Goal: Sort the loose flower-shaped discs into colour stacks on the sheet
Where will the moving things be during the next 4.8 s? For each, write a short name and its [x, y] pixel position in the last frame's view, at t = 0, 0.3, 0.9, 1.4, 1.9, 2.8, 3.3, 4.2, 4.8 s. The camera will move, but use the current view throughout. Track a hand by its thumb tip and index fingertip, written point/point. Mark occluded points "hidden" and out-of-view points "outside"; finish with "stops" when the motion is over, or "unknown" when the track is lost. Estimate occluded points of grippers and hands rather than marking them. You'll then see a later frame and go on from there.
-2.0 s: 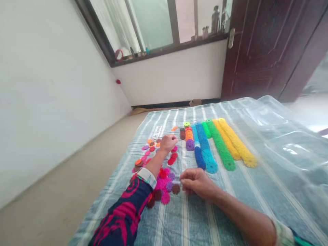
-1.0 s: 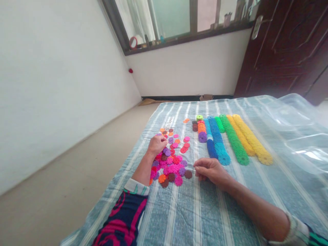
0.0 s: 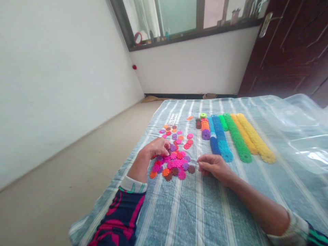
brown flower-shaped disc: [169, 151] [169, 151] [173, 141] [197, 124] [197, 125] [197, 126] [197, 126] hidden hidden
brown flower-shaped disc: [175, 127] [175, 127] [175, 127] [175, 127] [175, 127] [175, 127] [174, 124] [199, 124] [200, 125]
left hand: [167, 155]/[168, 154] [167, 155]/[166, 153] [172, 144]/[170, 145] [193, 126]/[193, 128] [193, 124]/[193, 125] [165, 127]/[165, 127] [172, 129]/[172, 128] [194, 126]/[196, 127] [163, 127]/[164, 127]

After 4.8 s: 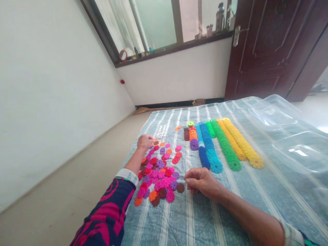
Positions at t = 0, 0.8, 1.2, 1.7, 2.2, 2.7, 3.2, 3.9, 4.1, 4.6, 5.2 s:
brown flower-shaped disc: [156, 143] [156, 143] [163, 139] [187, 138] [187, 139] [187, 139] [187, 139] [187, 139] [187, 139] [187, 139] hidden
brown flower-shaped disc: hidden hidden hidden hidden hidden [144, 165] [144, 165] [147, 161] [147, 160] [155, 151] [187, 138]
left hand: [153, 142]/[154, 142] [158, 144]/[155, 144] [164, 139]/[163, 140] [185, 138]/[186, 139] [168, 139]/[169, 141] [143, 155]/[144, 156] [146, 161]/[144, 163] [149, 164]/[151, 157] [148, 164]/[150, 160] [159, 153]/[158, 153] [185, 138]/[186, 138]

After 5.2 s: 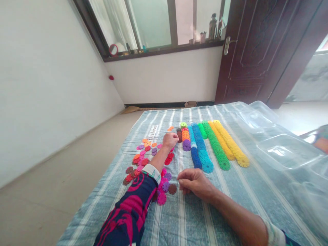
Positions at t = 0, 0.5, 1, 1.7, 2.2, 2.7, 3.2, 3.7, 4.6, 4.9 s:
left hand: [177, 140]/[179, 139] [179, 141]/[179, 136] [179, 141]/[181, 137] [180, 140]/[181, 138] [157, 148]/[158, 149] [134, 166]/[133, 170] [138, 164]/[137, 164] [137, 161]/[134, 162] [138, 159]/[137, 160] [139, 159]/[137, 160]

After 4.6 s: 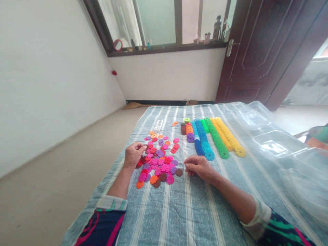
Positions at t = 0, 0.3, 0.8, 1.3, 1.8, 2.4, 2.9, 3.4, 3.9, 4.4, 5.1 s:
brown flower-shaped disc: hidden hidden hidden hidden hidden hidden [163, 155] [172, 146] [183, 132] stops
left hand: [146, 147]/[144, 148] [147, 147]/[145, 149] [146, 147]/[145, 149] [147, 147]/[145, 149] [147, 148]/[145, 149] [150, 148]/[148, 149] [164, 155]/[162, 156] [170, 146]/[170, 148] [180, 133]/[182, 134] [177, 134]/[179, 135] [179, 175]/[176, 175]
right hand: [185, 166]/[184, 166] [184, 166]/[184, 166] [183, 166]/[183, 166] [183, 167]/[184, 167] [184, 167]/[184, 167] [184, 170]/[184, 170] [185, 171]/[183, 172] [181, 171]/[178, 176] [181, 171]/[177, 176] [181, 171]/[178, 175] [183, 164]/[184, 167]

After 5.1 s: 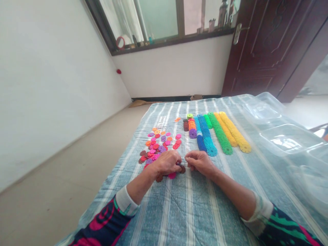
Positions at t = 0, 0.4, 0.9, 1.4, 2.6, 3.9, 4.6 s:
brown flower-shaped disc: [182, 169] [183, 169] [182, 154] [185, 128] stops
brown flower-shaped disc: [165, 172] [165, 172] [165, 172] [165, 172] [165, 172] [163, 172] [167, 157]
left hand: [181, 170]/[178, 170] [181, 172]/[180, 172] [181, 155]/[179, 157] [183, 129]/[184, 130] [157, 143]/[158, 145] [144, 143]/[145, 143] [145, 143]/[147, 143]
right hand: [184, 159]/[185, 162] [184, 159]/[185, 162] [184, 157]/[184, 160] [183, 158]/[182, 161] [185, 164]/[184, 167] [166, 172]/[169, 176] [171, 154]/[171, 160]

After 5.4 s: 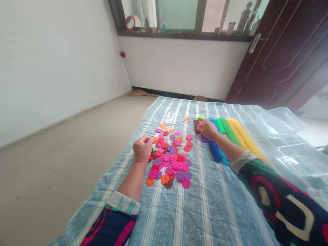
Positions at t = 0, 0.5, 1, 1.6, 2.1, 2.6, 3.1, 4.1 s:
brown flower-shaped disc: [169, 184] [169, 184] [169, 184] [168, 187] [168, 189] [168, 186] [197, 132] [197, 133]
orange flower-shaped disc: [165, 179] [165, 179] [165, 179] [165, 179] [163, 187] [163, 185] [165, 187] [165, 187]
right hand: [199, 128]/[198, 132] [199, 129]/[198, 132] [170, 170]/[173, 172] [166, 190]/[169, 186] [170, 192]/[170, 190] [164, 190]/[168, 189] [197, 131]/[198, 135] [179, 144]/[181, 147]

